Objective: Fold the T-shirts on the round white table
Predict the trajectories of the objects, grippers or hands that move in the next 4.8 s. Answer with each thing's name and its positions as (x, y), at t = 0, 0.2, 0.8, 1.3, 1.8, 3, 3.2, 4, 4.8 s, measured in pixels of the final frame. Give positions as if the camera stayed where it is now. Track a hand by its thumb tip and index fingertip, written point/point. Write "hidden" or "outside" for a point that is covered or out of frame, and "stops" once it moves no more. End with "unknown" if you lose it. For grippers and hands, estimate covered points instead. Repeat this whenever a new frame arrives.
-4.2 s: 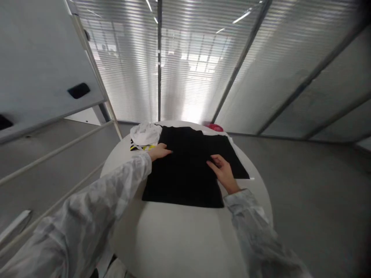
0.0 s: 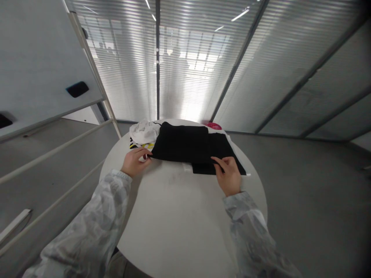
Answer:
plain black T-shirt: (183, 144) (186, 152) (183, 174) stops
left hand: (149, 159)/(152, 157) (145, 164)/(148, 163) (154, 172)/(157, 176) (176, 167)/(176, 151) (165, 149)/(157, 143) (167, 152)/(170, 149) (165, 150)/(164, 143) (168, 153)/(170, 149) (160, 144)/(158, 134)
right hand: (216, 164)/(212, 158) (219, 172)/(215, 167) (212, 182)/(215, 192) (192, 165)/(191, 151) (194, 160)/(197, 149) stops

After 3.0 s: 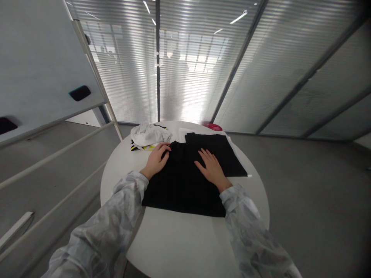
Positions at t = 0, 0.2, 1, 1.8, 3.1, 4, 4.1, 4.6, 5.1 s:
plain black T-shirt: (184, 176) (184, 176) (184, 176) (184, 177) (184, 177) (193, 165) (202, 154) (210, 151) (213, 151)
left hand: (168, 154)/(171, 151) (166, 153)/(165, 145) (169, 155)/(171, 152) (162, 146)/(159, 137) (163, 151)/(158, 149) (170, 137)/(167, 135) (177, 129)/(173, 127) (190, 149)/(182, 146) (192, 154)/(188, 157)
right hand: (196, 162)/(198, 151) (196, 162)/(198, 151) (196, 162)/(198, 151) (197, 163)/(198, 152) (204, 158)/(211, 149) (223, 146)/(233, 136) (231, 136)/(242, 127) (230, 154)/(236, 152) (241, 161)/(243, 161)

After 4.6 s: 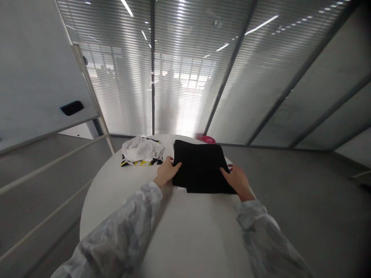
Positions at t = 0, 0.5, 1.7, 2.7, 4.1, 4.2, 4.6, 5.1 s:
left hand: (182, 164)/(173, 161) (183, 169)/(179, 172) (189, 176)/(187, 171) (185, 197)/(188, 181) (180, 189)/(183, 178) stops
right hand: (221, 168)/(227, 166) (232, 175)/(234, 175) (228, 175)/(228, 168) (204, 161)/(210, 154) (194, 174)/(202, 163) stops

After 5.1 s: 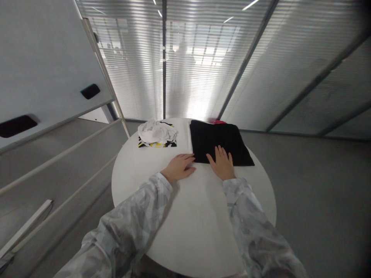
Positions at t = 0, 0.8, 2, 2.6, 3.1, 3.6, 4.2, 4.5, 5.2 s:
crumpled white T-shirt: (157, 132) (157, 132) (157, 132) (158, 132) (163, 138) (192, 167) (193, 165) (187, 163) (197, 164)
left hand: (195, 169)/(197, 160) (195, 169)/(197, 159) (195, 167)/(196, 162) (156, 141)/(149, 132) (160, 142)/(160, 138) (181, 171)/(183, 155) (177, 154)/(177, 155) (177, 149)/(174, 156) (173, 146)/(172, 148)
right hand: (209, 156)/(216, 146) (209, 156)/(216, 146) (211, 156)/(216, 146) (214, 155)/(216, 147) (212, 155)/(214, 145) (204, 163)/(199, 159) (217, 157)/(210, 154) (199, 166)/(197, 160) (218, 154)/(215, 151)

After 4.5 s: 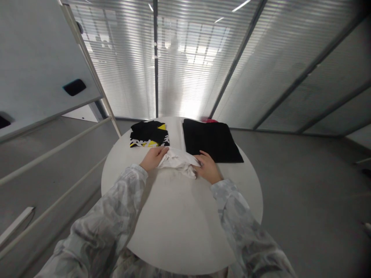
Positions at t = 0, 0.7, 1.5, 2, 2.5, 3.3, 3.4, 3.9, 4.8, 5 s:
crumpled white T-shirt: (180, 162) (190, 163) (188, 164) (175, 157) (181, 159) (186, 165) (186, 166) (182, 170) (175, 182) (173, 180)
left hand: (169, 149)/(167, 156) (166, 146)/(165, 148) (174, 156)/(174, 160) (145, 134)/(147, 142) unknown
right hand: (191, 165)/(190, 160) (210, 153)/(207, 150) (203, 156)/(202, 155) (196, 164)/(195, 158) (216, 151)/(218, 149) (203, 158)/(201, 153) (206, 155)/(205, 150) (199, 161)/(199, 149) (190, 163)/(188, 156) (183, 172)/(183, 163)

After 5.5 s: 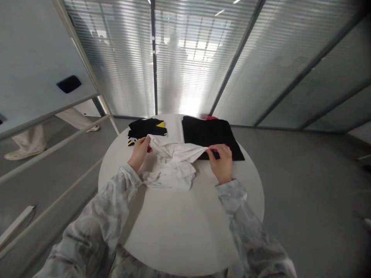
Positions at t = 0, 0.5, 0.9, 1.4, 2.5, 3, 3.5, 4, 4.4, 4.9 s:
crumpled white T-shirt: (171, 162) (183, 160) (184, 158) (184, 157) (181, 158) (181, 158) (181, 159) (176, 157) stops
left hand: (154, 135)/(151, 143) (174, 162)/(176, 155) (167, 152)/(169, 151) (158, 141)/(156, 152) (171, 157)/(167, 152) (152, 142)/(152, 144) (167, 155)/(165, 150) (132, 131)/(132, 134) (161, 140)/(162, 139) (166, 142)/(165, 144)
right hand: (208, 151)/(208, 151) (196, 157)/(197, 154) (213, 150)/(213, 149) (237, 148)/(231, 147) (214, 151)/(214, 152) (220, 150)/(218, 150) (218, 148)/(220, 144) (219, 148)/(219, 145) (205, 148)/(202, 144) (203, 147)/(202, 148)

